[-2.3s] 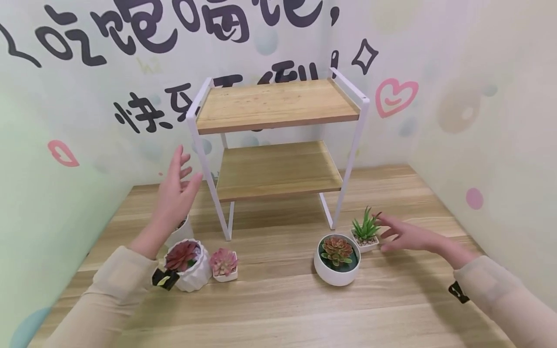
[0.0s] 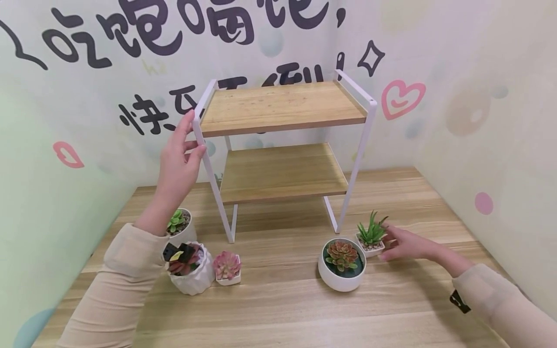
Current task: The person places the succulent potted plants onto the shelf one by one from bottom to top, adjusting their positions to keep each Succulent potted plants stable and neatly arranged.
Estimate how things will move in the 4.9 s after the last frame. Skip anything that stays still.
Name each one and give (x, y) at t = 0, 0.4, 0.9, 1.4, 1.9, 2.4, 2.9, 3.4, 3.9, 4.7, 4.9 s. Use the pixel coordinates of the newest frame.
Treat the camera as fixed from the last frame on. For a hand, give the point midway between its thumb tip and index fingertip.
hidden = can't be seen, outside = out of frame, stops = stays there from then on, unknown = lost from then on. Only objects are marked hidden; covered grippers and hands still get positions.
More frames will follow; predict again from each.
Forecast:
spiky green succulent in square white pot: (371, 240) (371, 240) (371, 240) (371, 241) (371, 241) (374, 225) (364, 209) (340, 202) (313, 185) (274, 171) (263, 170)
right hand: (376, 239) (375, 241) (372, 244) (370, 246) (371, 246) (374, 235) (363, 218) (339, 207) (314, 193) (277, 178) (266, 177)

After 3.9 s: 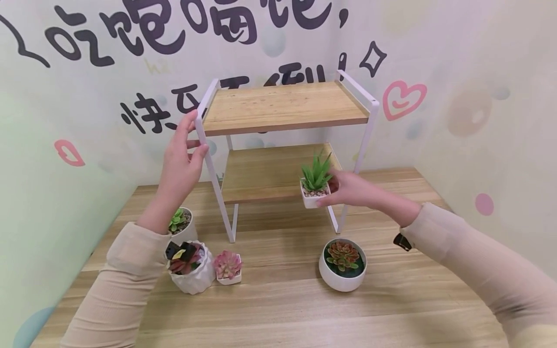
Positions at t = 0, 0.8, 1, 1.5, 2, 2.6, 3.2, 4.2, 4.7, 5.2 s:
spiky green succulent in square white pot: (315, 185) (277, 170) (265, 169) (249, 166) (240, 167) stops
right hand: (316, 193) (278, 178) (267, 177) (252, 173) (244, 174) (244, 173) (263, 168) (343, 229) (346, 247) (346, 257)

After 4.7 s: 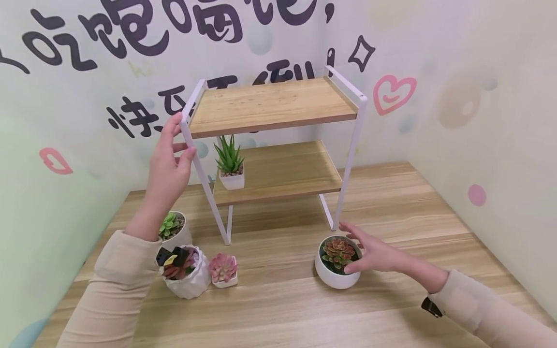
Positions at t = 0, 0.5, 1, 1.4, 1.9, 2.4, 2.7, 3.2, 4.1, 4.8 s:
red-green succulent in round white bowl: (338, 262) (338, 262) (338, 261) (338, 262) (337, 263) (336, 261) (333, 260) (327, 250) (305, 195) (281, 175)
right hand: (340, 245) (341, 255) (342, 258) (341, 258) (340, 259) (339, 258) (336, 256) (329, 247) (312, 189) (285, 168)

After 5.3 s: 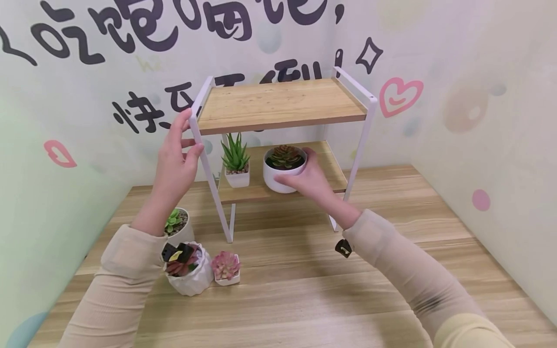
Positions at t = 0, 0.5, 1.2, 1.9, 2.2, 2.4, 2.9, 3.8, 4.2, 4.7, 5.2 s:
pink succulent in small square white pot: (226, 268) (226, 268) (226, 268) (226, 268) (226, 268) (226, 268) (226, 268) (226, 268) (227, 268) (237, 266) (256, 239)
right hand: (288, 162) (285, 159) (282, 159) (280, 158) (281, 161) (273, 172) (238, 238) (231, 264) (232, 269) (242, 267) (262, 242)

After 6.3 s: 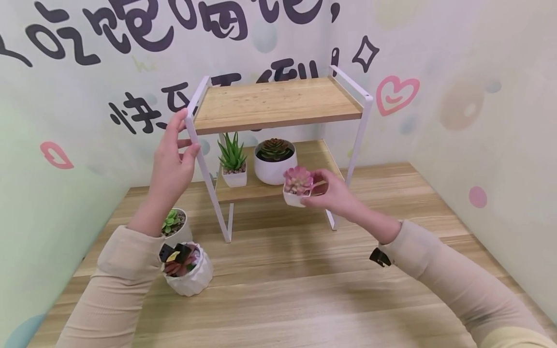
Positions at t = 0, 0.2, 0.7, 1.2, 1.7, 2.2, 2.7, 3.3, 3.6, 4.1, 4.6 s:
pink succulent in small square white pot: (298, 187) (304, 179) (309, 168) (312, 162) (314, 158) stops
left hand: (193, 127) (193, 127) (193, 127) (193, 127) (194, 127) (193, 127) (193, 127) (193, 127) (193, 127) (193, 127) (146, 140)
right hand: (304, 188) (310, 181) (315, 171) (320, 163) (322, 160) (323, 159) (324, 168) (351, 95) (357, 93) (355, 101) (355, 101)

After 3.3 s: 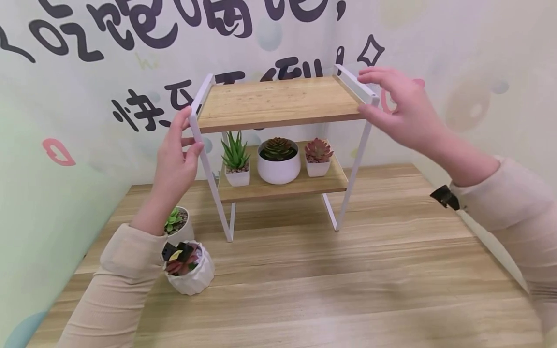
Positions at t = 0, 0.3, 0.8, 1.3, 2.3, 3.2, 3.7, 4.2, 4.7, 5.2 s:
light green succulent in round white pot: (178, 225) (178, 225) (178, 225) (178, 225) (171, 225) (171, 224) (172, 224) (172, 224) (169, 219) (167, 207)
left hand: (197, 125) (197, 125) (197, 125) (149, 137) (161, 228) (165, 224) (167, 223) (168, 224) (164, 218) (163, 204)

